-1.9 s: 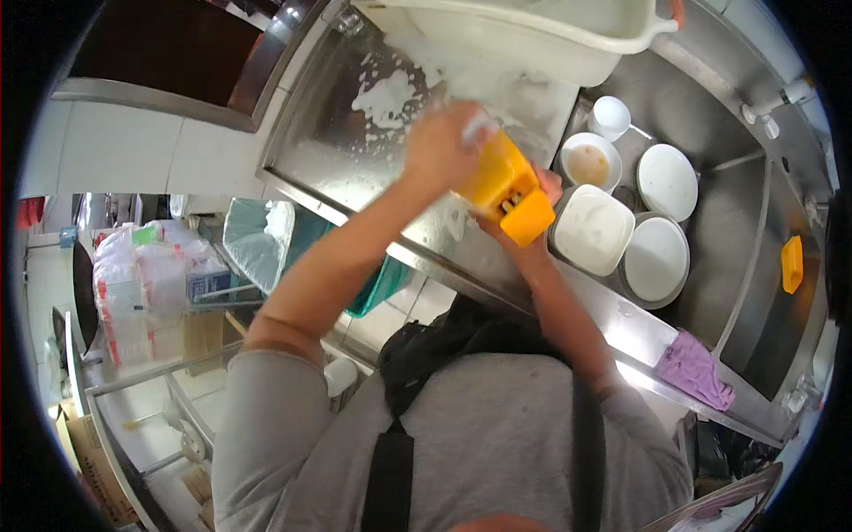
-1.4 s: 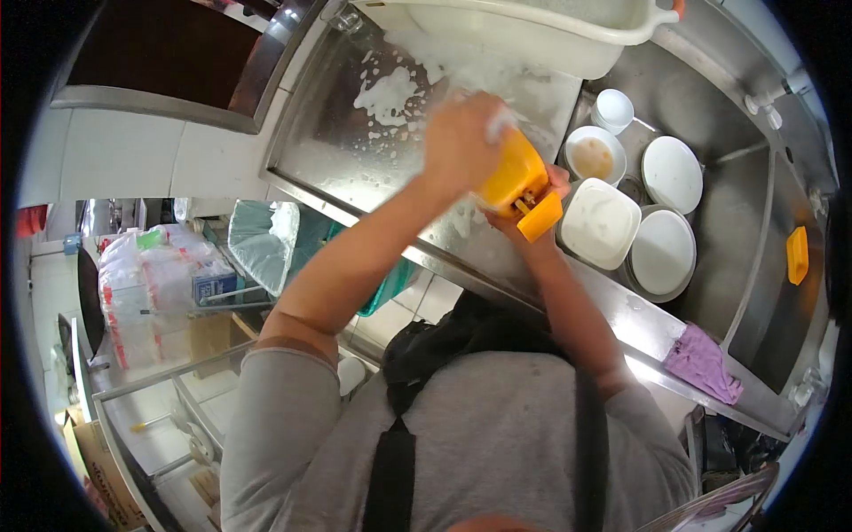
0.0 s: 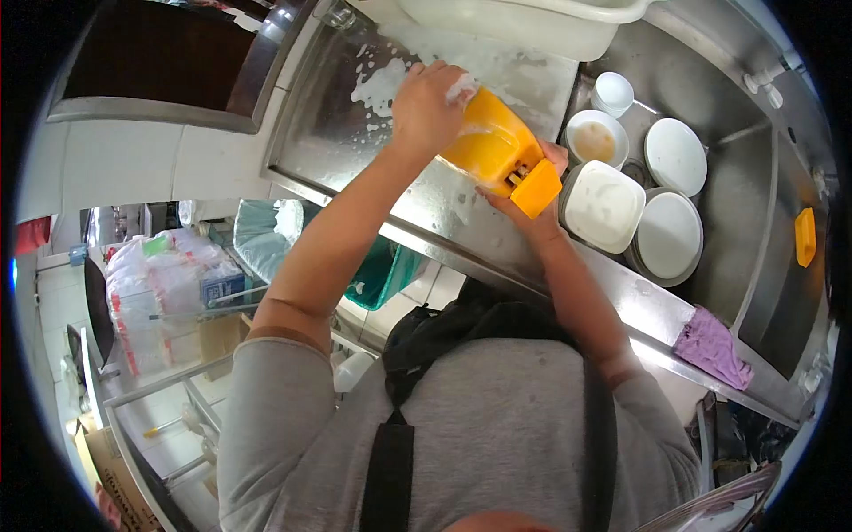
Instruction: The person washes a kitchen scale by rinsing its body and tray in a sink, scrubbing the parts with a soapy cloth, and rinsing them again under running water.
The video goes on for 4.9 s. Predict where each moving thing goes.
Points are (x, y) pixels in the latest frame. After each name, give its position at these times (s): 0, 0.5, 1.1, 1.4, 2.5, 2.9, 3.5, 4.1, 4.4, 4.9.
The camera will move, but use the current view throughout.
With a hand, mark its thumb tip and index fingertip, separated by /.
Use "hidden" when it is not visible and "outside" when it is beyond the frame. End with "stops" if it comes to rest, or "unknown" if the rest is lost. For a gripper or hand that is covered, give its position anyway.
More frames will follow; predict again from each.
yellow kitchen scale body: (495, 146) (506, 151) (495, 130) (496, 130) (498, 142) (500, 143) (515, 155) (514, 156) (510, 152) (516, 159)
soapy blue-white cloth: (461, 89) (474, 102) hidden hidden (477, 77) (475, 88) (496, 111) (499, 116) (496, 107) (507, 121)
left hand: (476, 98)/(474, 82) (485, 106)/(480, 90) outside outside (480, 88)/(485, 67) (481, 103)/(493, 87) (479, 109)/(496, 89) (475, 109)/(500, 95) (479, 112)/(501, 97) (485, 114)/(509, 98)
right hand: (481, 190)/(538, 138) (482, 194)/(538, 141) (490, 180)/(544, 128) (488, 180)/(549, 125) (486, 182)/(545, 129) (487, 179)/(542, 127) (492, 183)/(544, 133) stops

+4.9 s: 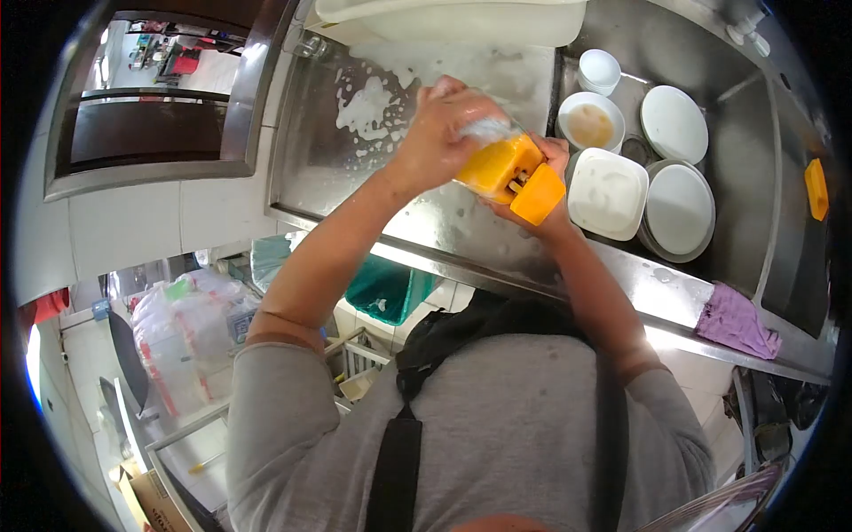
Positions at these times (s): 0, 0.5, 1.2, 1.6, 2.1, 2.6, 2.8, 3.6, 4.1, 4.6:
yellow kitchen scale body: (503, 166) (486, 151) (478, 142) (478, 147) (489, 150) (488, 150) (494, 153) (473, 142) (481, 120) (502, 134)
soapy blue-white cloth: (486, 130) (446, 97) (370, 100) (428, 98) (454, 105) (454, 103) (465, 111) (406, 93) (465, 207) (363, 138)
left hand: (463, 126)/(483, 106) (448, 113)/(465, 96) (387, 98)/(388, 84) (445, 117)/(448, 96) (457, 115)/(452, 92) (442, 109)/(454, 89) (447, 114)/(456, 89) (409, 97)/(404, 75) (474, 208)/(467, 183) (365, 134)/(367, 115)
right hand: (484, 198)/(531, 135) (484, 200)/(528, 136) (485, 198)/(531, 131) (480, 195)/(521, 127) (480, 194)/(523, 130) (481, 196)/(522, 130) (482, 195)/(523, 129) (484, 188)/(527, 125) (500, 148)/(522, 101) (532, 131)/(556, 90)

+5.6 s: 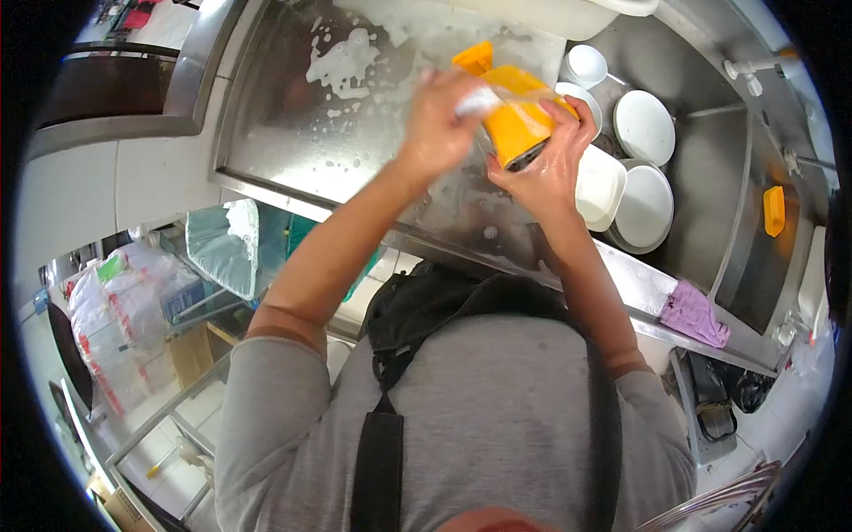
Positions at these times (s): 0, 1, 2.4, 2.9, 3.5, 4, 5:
soapy blue-white cloth: (477, 101) (452, 81) (398, 85) (488, 90) (507, 68) (549, 138) (470, 160)
left hand: (481, 118)/(496, 100) (461, 93)/(457, 73) (411, 83)/(401, 67) (491, 105)/(496, 84) (513, 86)/(519, 67) (529, 137)/(544, 123) (482, 159)/(477, 137)
right hand: (498, 154)/(549, 101) (498, 148)/(545, 91) (542, 130)/(575, 99) (486, 177)/(577, 98) (492, 172)/(568, 93) (499, 176)/(579, 94) (491, 173)/(570, 100)

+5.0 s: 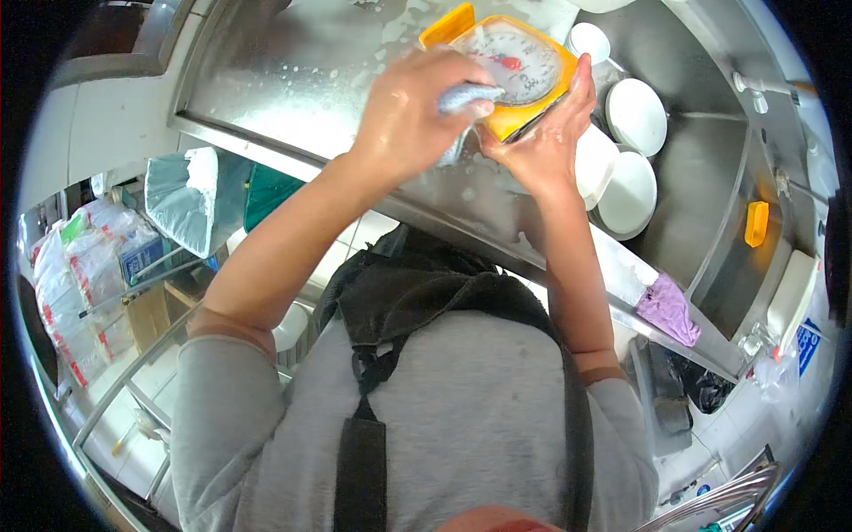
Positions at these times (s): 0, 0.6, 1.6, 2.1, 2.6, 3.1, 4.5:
yellow kitchen scale body: (510, 74) (509, 73) (509, 69) (502, 51) (510, 75) (512, 67) (502, 66)
soapy blue-white cloth: (465, 104) (506, 100) (431, 77) (552, 76) (531, 22) (478, 30) (427, 111)
left hand: (479, 105)/(477, 79) (501, 97)/(511, 82) (439, 83)/(435, 72) (532, 62)/(546, 47) (516, 30)/(531, 17) (490, 50)/(499, 32) (440, 116)/(445, 97)
right hand: (482, 128)/(589, 59) (479, 126)/(581, 56) (482, 127)/(590, 56) (482, 125)/(584, 48) (481, 127)/(583, 47) stops

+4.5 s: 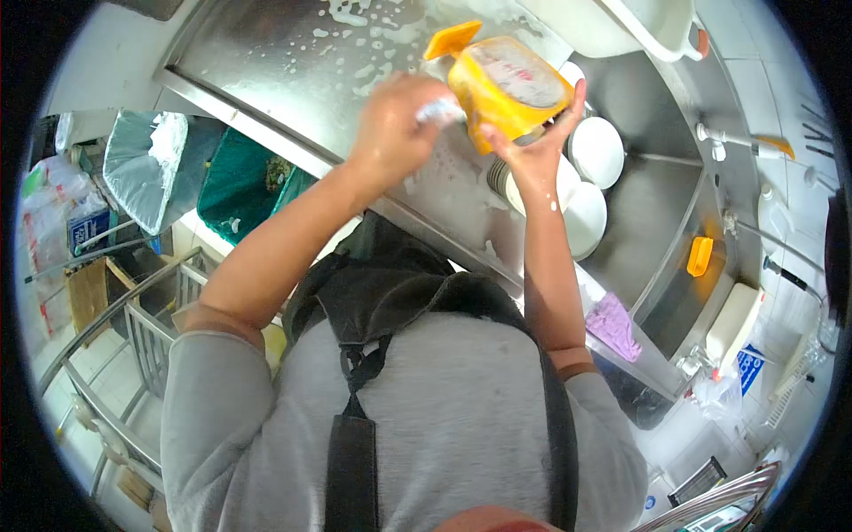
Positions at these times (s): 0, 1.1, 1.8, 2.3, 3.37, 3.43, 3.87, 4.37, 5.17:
yellow kitchen scale body: (510, 88) (522, 97) (509, 91) (508, 88) (524, 80) (521, 82) (520, 87) (602, 153) (666, 227)
soapy blue-white cloth: (439, 113) (546, 63) (561, 90) (569, 99) (541, 104) (518, 124) (480, 104) hidden hidden
left hand: (450, 120)/(459, 104) (548, 87)/(568, 79) (544, 84)/(568, 87) (546, 87)/(572, 92) (529, 103)/(546, 82) (507, 119)/(529, 101) (461, 102)/(489, 94) unknown
right hand: (482, 127)/(580, 82) (512, 110)/(557, 95) (512, 102)/(558, 100) (511, 104)/(556, 99) (558, 98)/(554, 98) (562, 97)/(552, 95) (558, 91)/(562, 95) unknown

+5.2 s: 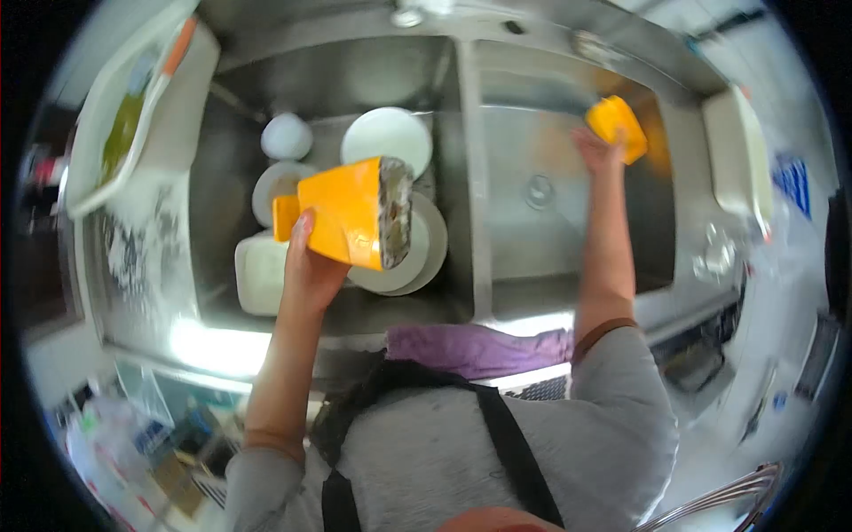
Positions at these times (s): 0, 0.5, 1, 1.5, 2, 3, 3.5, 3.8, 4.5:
yellow kitchen scale body: (351, 213) (353, 198) (377, 193) (353, 229) (366, 237) (394, 229) (416, 258) (406, 236) (340, 234)
yellow scale tray: (616, 129) (583, 145) (550, 132) (585, 130) (546, 171) (599, 179) (531, 117) (381, 86) (613, 159)
left hand: (300, 213)/(330, 192) (321, 201)/(329, 190) (357, 191)/(339, 178) (328, 226)/(325, 217) (332, 240)/(328, 219) (349, 220)/(373, 218) (387, 231)/(399, 218) (387, 209)/(403, 194) (277, 224)/(314, 209)
right hand: (620, 127)/(591, 126) (585, 166)/(594, 166) (534, 154)/(536, 129) (554, 162)/(570, 140) (538, 198)/(537, 185) (586, 196)/(601, 188) (521, 165)/(525, 127) (395, 132)/(392, 102) (598, 177)/(591, 163)

